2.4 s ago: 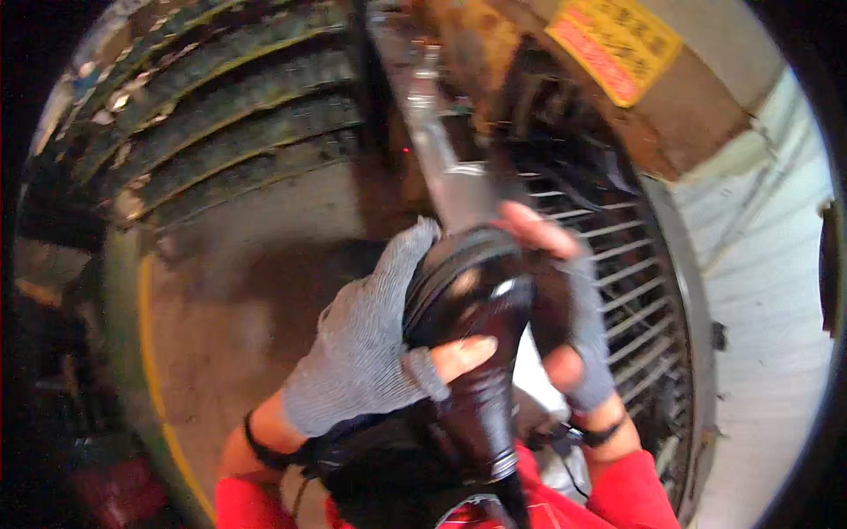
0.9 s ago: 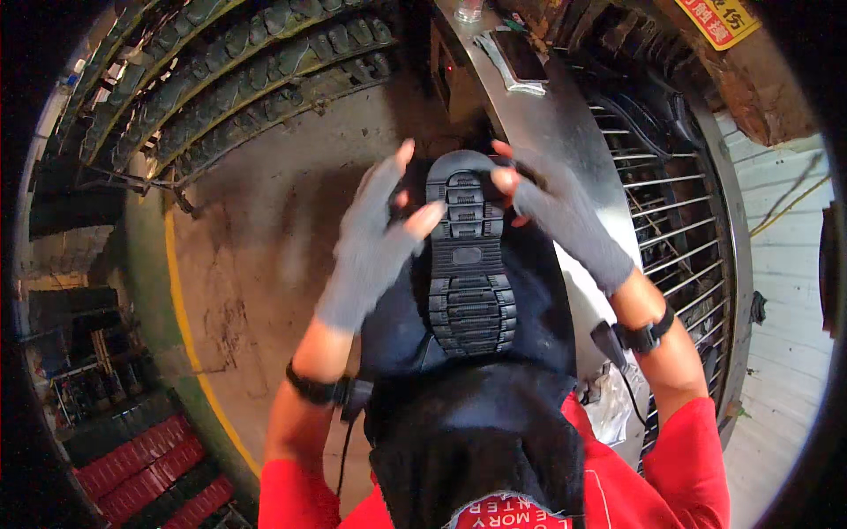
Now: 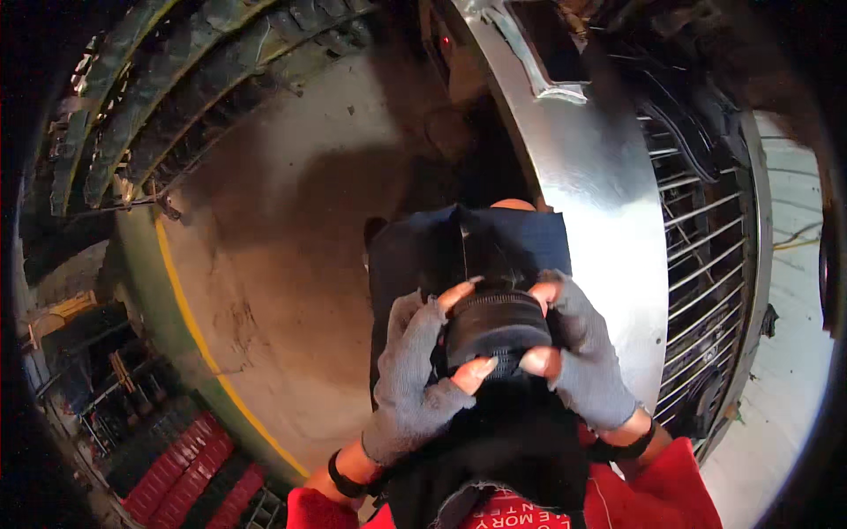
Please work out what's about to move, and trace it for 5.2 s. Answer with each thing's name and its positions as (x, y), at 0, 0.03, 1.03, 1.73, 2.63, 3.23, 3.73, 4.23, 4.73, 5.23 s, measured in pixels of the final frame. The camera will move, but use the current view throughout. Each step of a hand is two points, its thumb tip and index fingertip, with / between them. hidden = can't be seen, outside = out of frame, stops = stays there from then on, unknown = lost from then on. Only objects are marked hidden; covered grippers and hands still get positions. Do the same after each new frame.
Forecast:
black leather shoe with sole: (492, 311) (491, 306) outside (709, 414) hidden hidden (703, 430) stops
black rubber sole: (678, 135) (678, 135) (678, 135) (678, 135) (678, 135) (678, 135) (678, 135) (678, 135) (678, 135) (644, 289)
left hand: (491, 357)/(464, 286) (493, 353)/(466, 279) (579, 485)/(663, 462) (466, 499)/(491, 452) unknown
right hand: (523, 354)/(529, 303) (522, 348)/(527, 297) (676, 343)/(615, 327) (704, 369)/(728, 354) (613, 216)/(637, 181) (613, 223)/(639, 187) (606, 236)/(640, 200) (601, 234)/(626, 201) (675, 240)/(692, 215) (761, 456)/(734, 342)

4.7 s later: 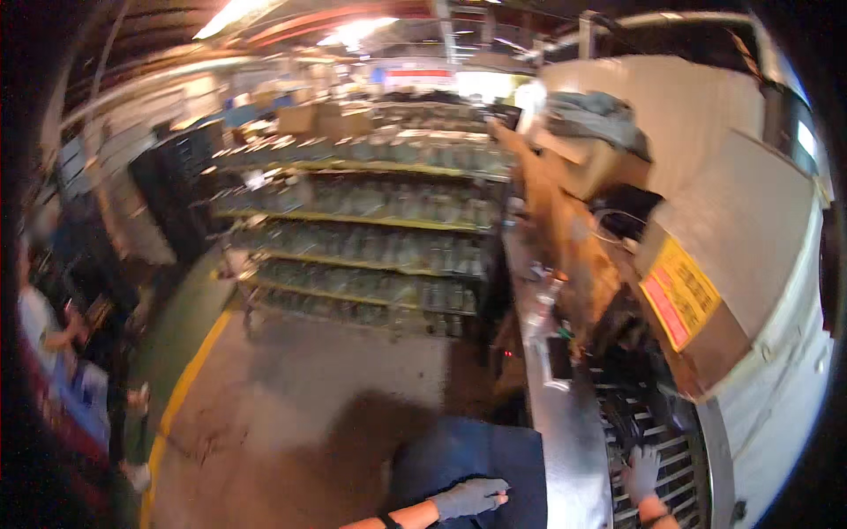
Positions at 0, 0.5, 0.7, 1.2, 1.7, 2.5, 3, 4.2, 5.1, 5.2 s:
black rubber sole: (625, 421) (584, 464) (531, 460) (505, 492) (497, 491) (501, 491) (481, 481) (483, 477) (466, 461) (467, 461)
black leather shoe upper on last: hidden hidden hidden hidden (653, 455) (618, 497) (530, 488) (557, 477) (515, 484) (516, 483)
left hand: (507, 497)/(501, 493) (560, 498)/(568, 450) (515, 467)/(512, 451) (508, 488)/(501, 476) (494, 490)/(496, 477) (487, 461)/(493, 447) (485, 423)/(548, 445) (496, 408)/(525, 413) (498, 395)/(530, 398) (501, 394)/(533, 399)
right hand: (623, 472)/(636, 453) (652, 445)/(613, 426) (599, 452)/(602, 428) (653, 409)/(665, 388) (679, 469)/(685, 454) (631, 524)/(623, 520) (587, 497)/(542, 486) (604, 471)/(543, 474) (548, 481)/(503, 487) (550, 479)/(506, 486)

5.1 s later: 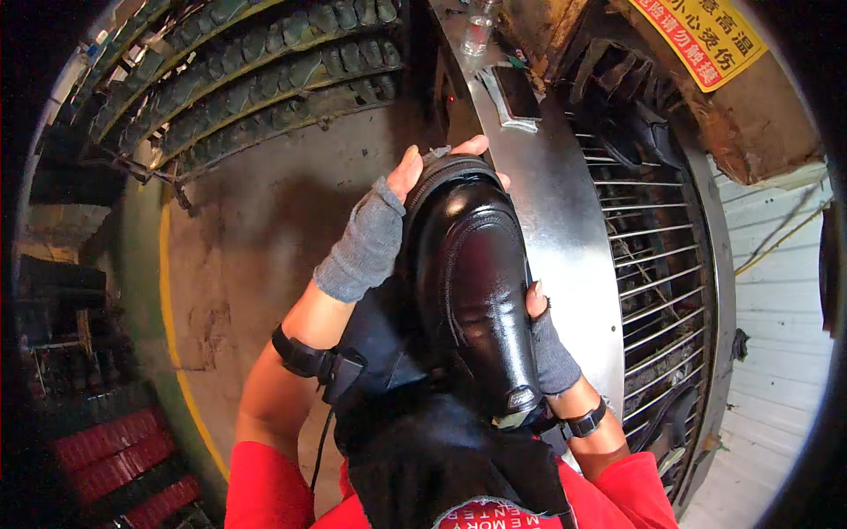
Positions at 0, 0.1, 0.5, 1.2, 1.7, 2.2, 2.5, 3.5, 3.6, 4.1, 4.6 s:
black rubber sole: (416, 251) (417, 250) (453, 195) (409, 264) (546, 249) (402, 184) (485, 293) (444, 281) (445, 281) (442, 323) (452, 248)
black leather shoe upper on last: (479, 291) (480, 289) (474, 308) (393, 346) (536, 351) (481, 248) (558, 318) hidden hidden (439, 246) (455, 221)
left hand: (406, 141)/(475, 141) (409, 139)/(481, 143) (431, 215)/(470, 168) (315, 329)/(380, 219) (541, 350)/(543, 224) (478, 220)/(374, 138) (509, 355)/(454, 263) (425, 228)/(406, 171) (453, 238)/(435, 178) (444, 360)/(440, 282) (446, 268)/(431, 216)
right hand: (532, 275)/(471, 287) (534, 272)/(475, 283) (545, 287)/(475, 303) (460, 337)/(450, 274) (560, 295)/(567, 199) (519, 367)/(514, 257) (611, 320)/(560, 305) (476, 208)/(475, 189) (469, 207)/(466, 201) (476, 341)/(470, 297) (469, 264)/(477, 236)

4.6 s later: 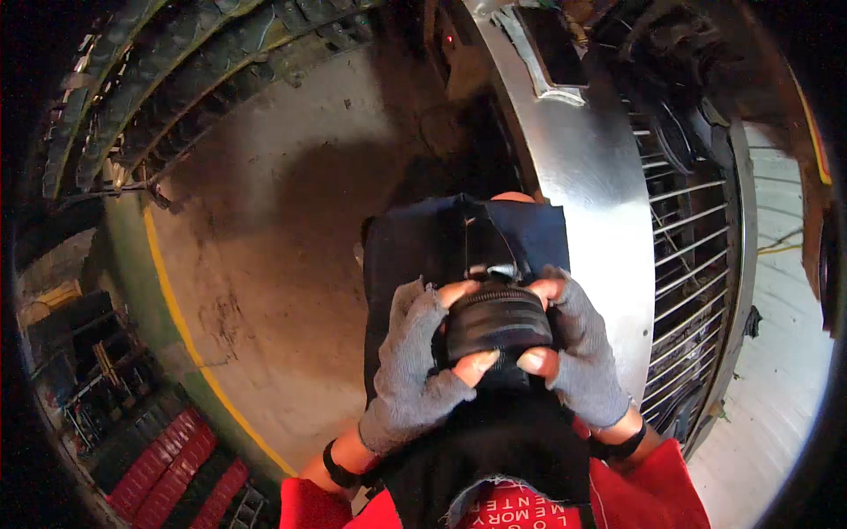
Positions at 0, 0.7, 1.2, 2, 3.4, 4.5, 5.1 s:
black leather shoe upper on last: (492, 264) (486, 250) (614, 341) (687, 394) stops
black rubber sole: (668, 135) (668, 135) (668, 135) hidden (495, 277) (493, 295) (499, 330)
black leather shoe upper on last: (721, 138) (721, 138) (721, 138) hidden hidden (671, 229) (664, 295)
left hand: (490, 352)/(468, 286) (473, 385)/(457, 249) (626, 447)/(670, 450) (495, 325)/(489, 311) (504, 311)/(500, 300) (498, 323)/(499, 299) (478, 326)/(479, 284)
right hand: (520, 358)/(527, 304) (508, 347)/(488, 232) (689, 349)/(651, 321) (647, 256)/(657, 236) (684, 145)/(709, 117) (665, 272)/(683, 225) (696, 322)/(680, 281)

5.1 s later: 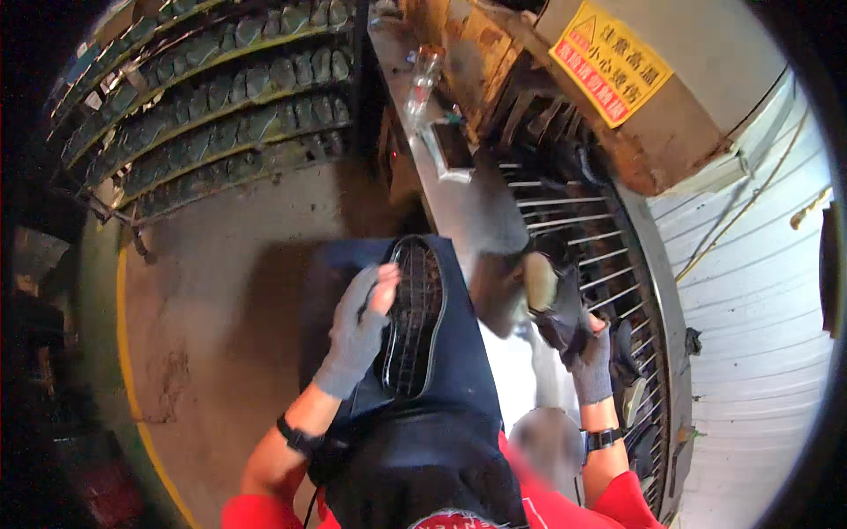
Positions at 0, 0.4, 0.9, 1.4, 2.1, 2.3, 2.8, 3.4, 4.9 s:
black rubber sole: (412, 317) (413, 292) (413, 292) (390, 326) (400, 315) (403, 314) (380, 283) (407, 241) (475, 311)
black leather shoe upper on last: (556, 298) (518, 286) (522, 311) (438, 344) (507, 305) (529, 313) (435, 314) (435, 332) (506, 359)
left hand: (391, 292)/(393, 273) (487, 341)/(484, 311) (433, 270)/(441, 248) (341, 247)/(449, 256) (399, 250)/(402, 228) (373, 230)/(412, 226) (371, 198)/(414, 188) (368, 219)/(419, 211) (522, 356)/(505, 272)
right hand: (591, 306)/(570, 288) (525, 297)/(510, 299) (554, 334)/(505, 318) (474, 328)/(428, 331) (544, 295)/(514, 297) (558, 299)/(516, 301) (484, 299)/(436, 303) (479, 308)/(434, 317) (504, 331)/(497, 290)

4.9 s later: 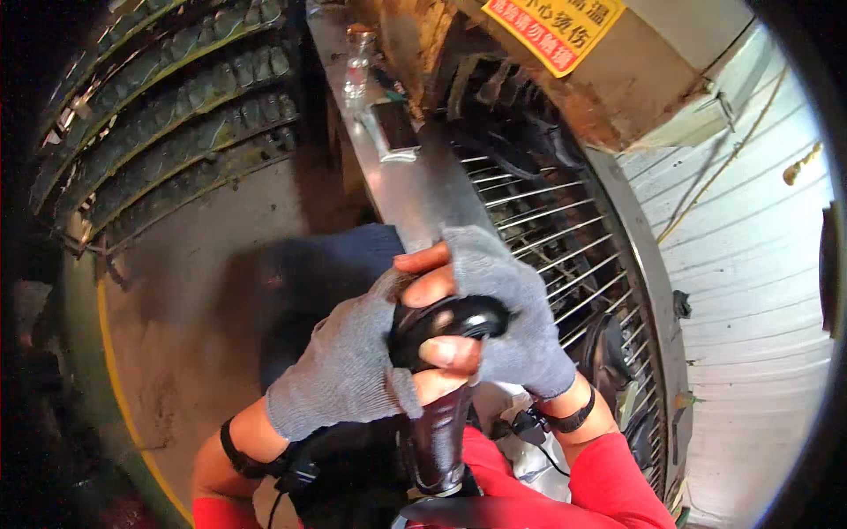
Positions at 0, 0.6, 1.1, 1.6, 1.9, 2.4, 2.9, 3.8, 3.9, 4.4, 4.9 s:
black rubber sole: (417, 317) (380, 319) (397, 346) (354, 324) (383, 398) (351, 290) (342, 289) (364, 353) (367, 358) (433, 313) hidden
black leather shoe upper on last: (443, 384) (432, 354) (449, 366) (368, 311) (334, 286) (332, 235) (327, 231) (401, 352) (402, 351) (474, 333) (591, 339)
left hand: (465, 378)/(441, 272) (408, 366)/(341, 287) (362, 384)/(364, 320) (339, 284)/(315, 234) (359, 429)/(360, 387) (348, 309)/(331, 270) (341, 310)/(322, 252) (355, 269)/(344, 232) (360, 275)/(349, 243) (407, 295)/(420, 255) outside/(584, 495)
right hand: (435, 352)/(421, 302) (500, 364)/(455, 332) (466, 305)/(413, 287) (360, 259)/(359, 238) (425, 417)/(393, 369) (366, 299)/(368, 269) (346, 274)/(337, 234) (430, 343)/(403, 340) (441, 342)/(408, 338) (511, 328)/(499, 329) (598, 339)/(619, 308)

